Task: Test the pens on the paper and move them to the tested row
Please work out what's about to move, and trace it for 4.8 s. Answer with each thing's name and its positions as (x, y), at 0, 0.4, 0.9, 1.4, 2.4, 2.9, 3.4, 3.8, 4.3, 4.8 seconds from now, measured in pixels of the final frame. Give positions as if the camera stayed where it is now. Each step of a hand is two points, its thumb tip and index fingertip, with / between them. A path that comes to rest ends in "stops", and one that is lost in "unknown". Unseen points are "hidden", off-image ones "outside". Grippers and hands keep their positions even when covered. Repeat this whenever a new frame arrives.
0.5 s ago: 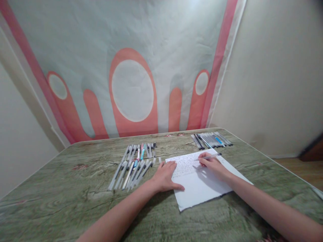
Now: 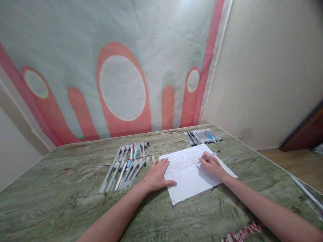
clear pen with black end: (209, 157) (207, 159) (207, 159) (207, 159) (207, 159) (206, 160) (208, 155) (182, 151) (179, 150) (178, 150)
right hand: (201, 159)/(204, 163) (198, 161)/(201, 164) (198, 162)/(200, 164) (198, 161)/(201, 164) (198, 161)/(201, 164) (198, 161)/(201, 164) (200, 158)/(202, 162) (177, 148)/(176, 150) (174, 148)/(173, 149) (172, 149)/(172, 150)

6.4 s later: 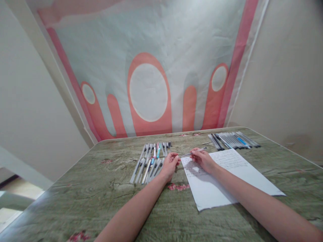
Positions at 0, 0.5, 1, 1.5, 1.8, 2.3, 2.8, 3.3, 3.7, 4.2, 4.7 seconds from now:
left hand: (180, 156)/(178, 156) (180, 157)/(179, 156) (180, 157)/(178, 156) (179, 158)/(178, 156) (179, 158)/(178, 156) (178, 157)/(177, 156) (178, 157)/(177, 156) (178, 156)/(178, 156) (177, 156)/(178, 157) (174, 161)/(179, 157) (179, 163)/(179, 161)

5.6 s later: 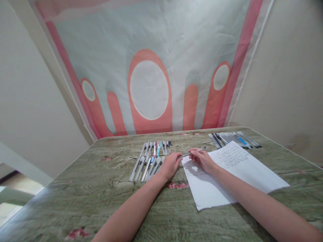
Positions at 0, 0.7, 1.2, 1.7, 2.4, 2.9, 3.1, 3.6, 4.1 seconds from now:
clear pen with black end: (192, 153) (194, 154) (194, 147) (206, 139) (211, 141) stops
clear pen with black tip: (158, 168) (158, 168) (158, 168) (158, 168) (158, 168) (158, 168) (161, 165) (164, 167) (166, 158)
clear pen cap: (182, 156) (183, 157) (184, 148) hidden hidden hidden hidden hidden hidden
left hand: (182, 160)/(183, 157) (182, 160)/(184, 159) (190, 165)/(182, 152) (200, 186)/(192, 167) (201, 187)/(193, 169) (169, 163)/(168, 160) (161, 167)/(162, 164) (166, 170)/(165, 167) (169, 160)/(169, 161)
right hand: (192, 152)/(190, 152) (192, 153)/(189, 154) (197, 147)/(195, 146) (204, 142)/(202, 140) (193, 143)/(193, 142) (185, 151)/(183, 151) (185, 152)/(183, 152) (185, 152)/(183, 152) (182, 152)/(180, 153)

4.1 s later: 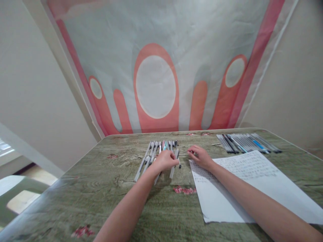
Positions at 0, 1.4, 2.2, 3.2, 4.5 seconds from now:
clear pen with black tip: (174, 163) (166, 149) (164, 149) (171, 152) (172, 152)
left hand: (176, 162)/(175, 163) (163, 144)/(165, 147) (165, 147)/(166, 143) (171, 150)/(173, 150) (172, 148)/(173, 150)
right hand: (189, 153)/(187, 154) (185, 159)/(184, 158) (184, 169)/(182, 166) (188, 153)/(185, 151) (188, 153)/(184, 149)

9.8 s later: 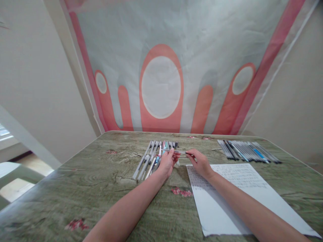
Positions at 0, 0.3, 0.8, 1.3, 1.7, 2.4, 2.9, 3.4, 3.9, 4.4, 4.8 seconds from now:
right hand: (189, 157)/(186, 154) (189, 156)/(186, 154) (189, 157)/(186, 155) (189, 156)/(188, 158) (192, 152)/(189, 160) (191, 153)/(189, 156) (191, 153)/(189, 155) (191, 153)/(189, 156) (191, 153)/(190, 157) stops

